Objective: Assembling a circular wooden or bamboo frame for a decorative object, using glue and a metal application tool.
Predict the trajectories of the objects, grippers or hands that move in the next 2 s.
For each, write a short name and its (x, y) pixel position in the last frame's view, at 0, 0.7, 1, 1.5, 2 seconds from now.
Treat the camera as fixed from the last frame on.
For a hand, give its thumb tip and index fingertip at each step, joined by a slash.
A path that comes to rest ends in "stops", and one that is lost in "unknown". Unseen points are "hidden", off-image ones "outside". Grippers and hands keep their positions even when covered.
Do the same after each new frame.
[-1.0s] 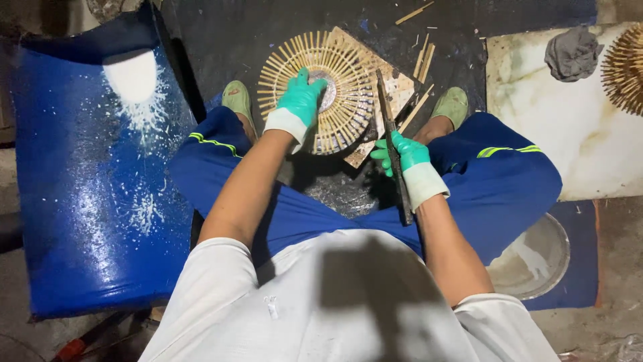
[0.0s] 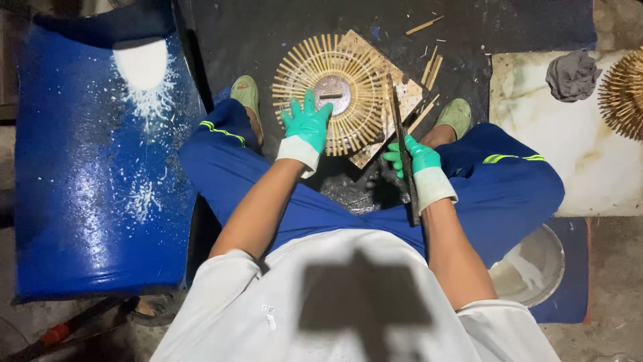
long dark metal bar tool: (403, 150) (421, 138) (406, 77) (411, 18) (418, 10)
left hand: (323, 122)/(331, 106) (301, 122)/(298, 96) (291, 115)/(287, 107) (291, 119)/(291, 109) (293, 123)/(295, 114)
right hand: (407, 136)/(391, 146) (417, 126)/(397, 136) (385, 101)/(385, 105) (372, 44)/(377, 25) (377, 37)/(384, 15)

